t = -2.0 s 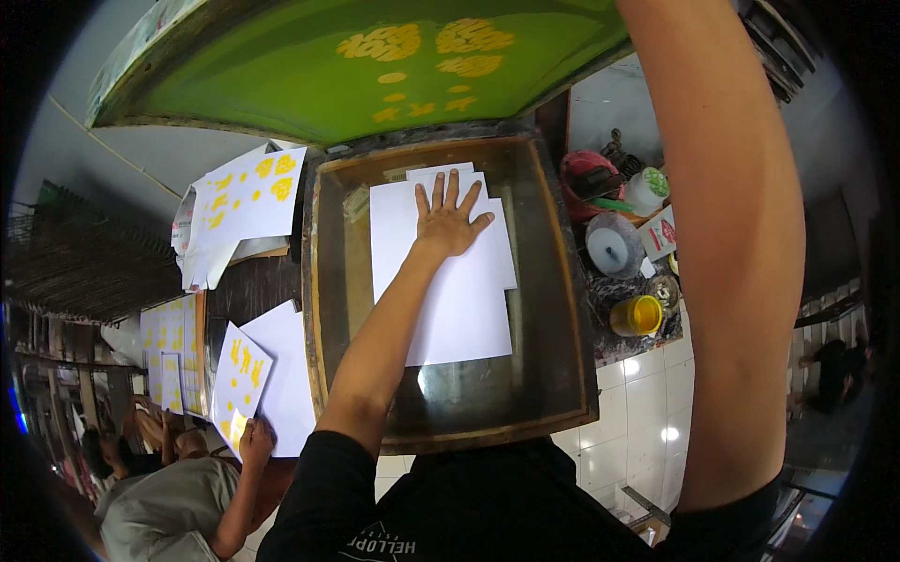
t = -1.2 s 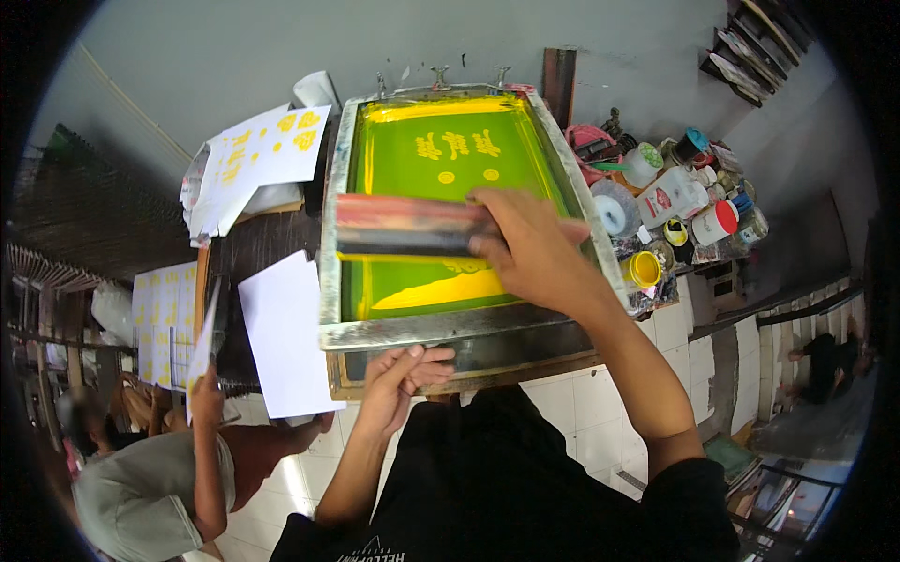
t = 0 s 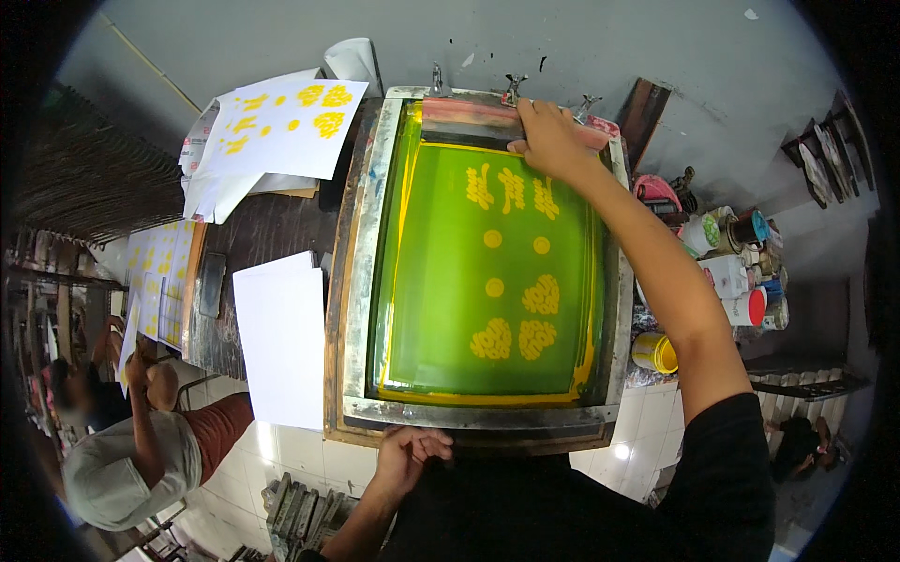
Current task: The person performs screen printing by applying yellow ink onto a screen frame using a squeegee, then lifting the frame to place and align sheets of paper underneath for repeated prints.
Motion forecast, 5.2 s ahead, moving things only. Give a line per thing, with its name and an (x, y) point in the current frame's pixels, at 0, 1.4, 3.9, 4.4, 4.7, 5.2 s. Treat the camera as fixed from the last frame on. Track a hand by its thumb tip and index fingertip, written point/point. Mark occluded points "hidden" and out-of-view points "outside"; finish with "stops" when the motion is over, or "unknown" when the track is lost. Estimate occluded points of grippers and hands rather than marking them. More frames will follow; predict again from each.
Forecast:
green mesh screen printing frame: (489, 260) (510, 244) (550, 14) (528, 89) (510, 148) (472, 261)
wooden squeegee: (509, 124) (622, 258) hidden hidden hidden (617, 256)
white paper sheet: (281, 341) (281, 341) (390, 340) (480, 270) (483, 260) (528, 394)
left hand: (418, 431)/(440, 437) (408, 395)/(452, 340) (450, 300)/(438, 251) (560, 231)/(548, 186) (568, 211)/(551, 166) (397, 411)/(431, 379)
right hand: (515, 144)/(521, 113) (673, 313)/(730, 283) unknown

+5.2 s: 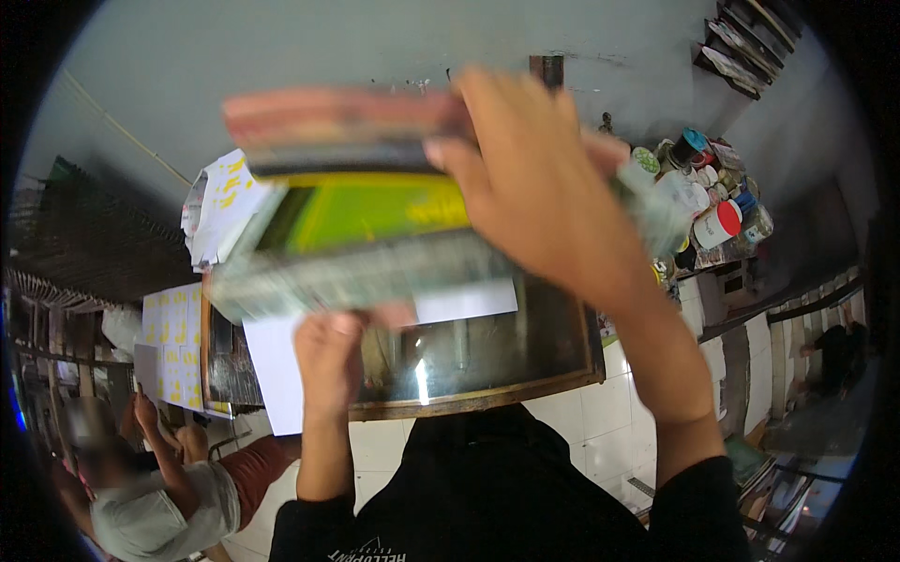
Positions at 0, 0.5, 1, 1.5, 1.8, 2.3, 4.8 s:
green mesh screen printing frame: (408, 225) (449, 236) (443, 241) (443, 241) (443, 241) (446, 233) hidden
wooden squeegee: (422, 133) (458, 323) (440, 197) (433, 131) (431, 123) (459, 283) hidden
white paper sheet: (457, 295) hidden hidden hidden hidden hidden (263, 387)
left hand: (344, 312)/(379, 302) (415, 385)/(430, 378) (411, 402)/(438, 406) (412, 403)/(434, 403) (413, 401)/(434, 400) (412, 391)/(428, 390) (241, 415)/(219, 405)
right hand: (443, 145)/(460, 108) (461, 338)/(465, 309) (443, 210)/(444, 186) (434, 140)/(438, 117) (432, 129)/(438, 111) (463, 292)/(468, 273) unknown

